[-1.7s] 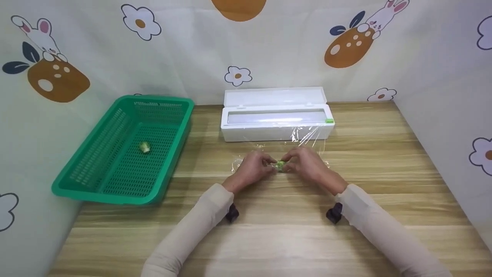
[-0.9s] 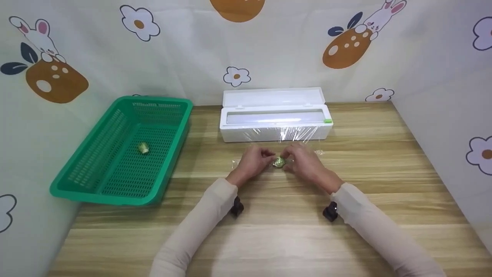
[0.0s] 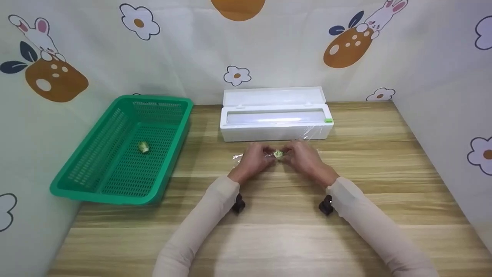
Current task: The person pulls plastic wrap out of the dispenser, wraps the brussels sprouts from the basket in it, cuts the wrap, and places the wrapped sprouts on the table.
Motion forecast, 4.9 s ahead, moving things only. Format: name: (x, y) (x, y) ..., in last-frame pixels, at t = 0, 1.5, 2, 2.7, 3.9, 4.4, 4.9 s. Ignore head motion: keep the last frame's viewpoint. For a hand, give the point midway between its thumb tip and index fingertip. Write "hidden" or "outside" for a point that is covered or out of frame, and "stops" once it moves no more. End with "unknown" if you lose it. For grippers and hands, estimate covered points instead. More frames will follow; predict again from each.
brussels sprout: (278, 155) (276, 144) stops
left hand: (273, 158) (269, 148) (268, 147) (272, 131) (318, 118) (326, 120) (322, 123)
right hand: (278, 159) (278, 147) (276, 147) (304, 126) (320, 122) stops

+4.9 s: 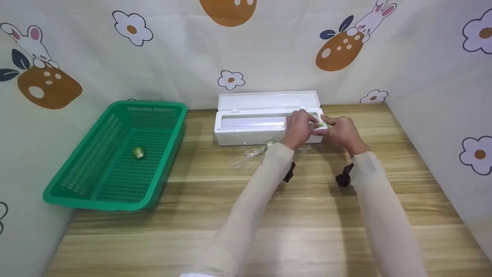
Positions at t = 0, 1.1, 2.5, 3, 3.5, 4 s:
green slide cutter: (321, 124) (283, 124) (223, 126) hidden hidden hidden
left hand: (316, 126) (282, 126) (219, 129) (228, 130) (228, 132) (227, 135)

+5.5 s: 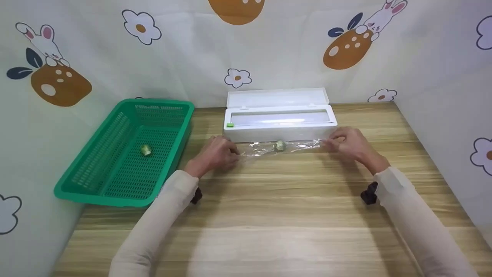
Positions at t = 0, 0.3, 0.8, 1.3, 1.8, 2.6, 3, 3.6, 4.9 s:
left hand: (235, 159) (240, 151) (265, 141) (276, 150) (275, 149) (273, 150) (275, 153) (280, 153) (274, 157)
right hand: (323, 144) (321, 134) (289, 137) (280, 146) (279, 150) (280, 152) (281, 151) (282, 157) (280, 163)

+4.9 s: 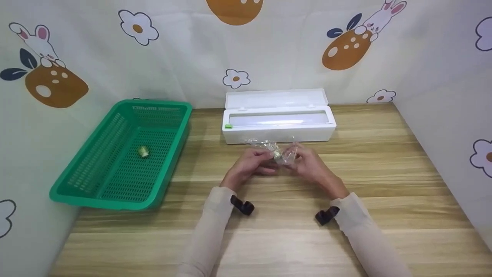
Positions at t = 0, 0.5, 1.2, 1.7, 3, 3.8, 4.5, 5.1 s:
brussels sprout: (277, 155) (279, 163) (279, 167) (279, 167) (279, 162) (277, 161) (278, 161) (273, 160)
clear plastic wrap sheet: (277, 152) (278, 156) (277, 158) (277, 158) (280, 158) (277, 163) (280, 164) (274, 162)
left hand: (273, 158) (276, 164) (276, 169) (277, 168) (272, 158) (275, 161) (276, 162) (270, 161)

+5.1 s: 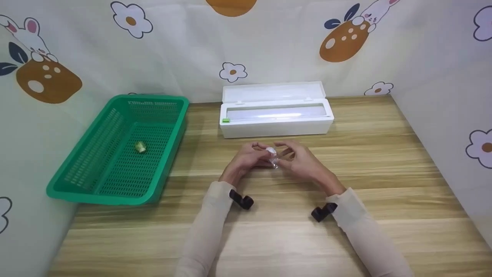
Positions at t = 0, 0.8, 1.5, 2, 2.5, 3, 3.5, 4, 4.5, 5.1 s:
right hand: (271, 158) (282, 156) (277, 152) (278, 155) (275, 154) (276, 156) (275, 156) (275, 155) stops

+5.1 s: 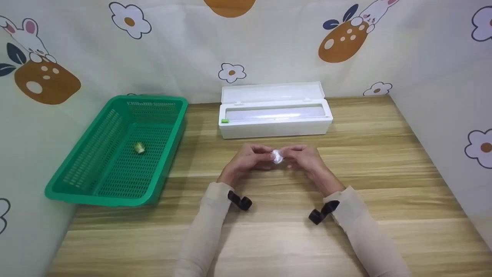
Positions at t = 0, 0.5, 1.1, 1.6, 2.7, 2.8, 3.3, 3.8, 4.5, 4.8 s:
brussels sprout: (277, 156) (277, 155) (270, 153) (259, 154) (233, 158) (231, 158) (222, 162) (215, 164) (210, 164) (209, 164)
clear plastic wrap sheet: (277, 156) (277, 155) (270, 154) (259, 154) (233, 158) (231, 159) (222, 162) (215, 165) (210, 165) (209, 165)
left hand: (272, 156) (271, 154) (265, 154) (256, 154) (226, 158) (224, 159) (215, 161) (208, 162) (203, 162) (202, 162)
right hand: (277, 153) (276, 153) (270, 154) (259, 155) (233, 159) (231, 160) (221, 163) (215, 164) (210, 165) (209, 165)

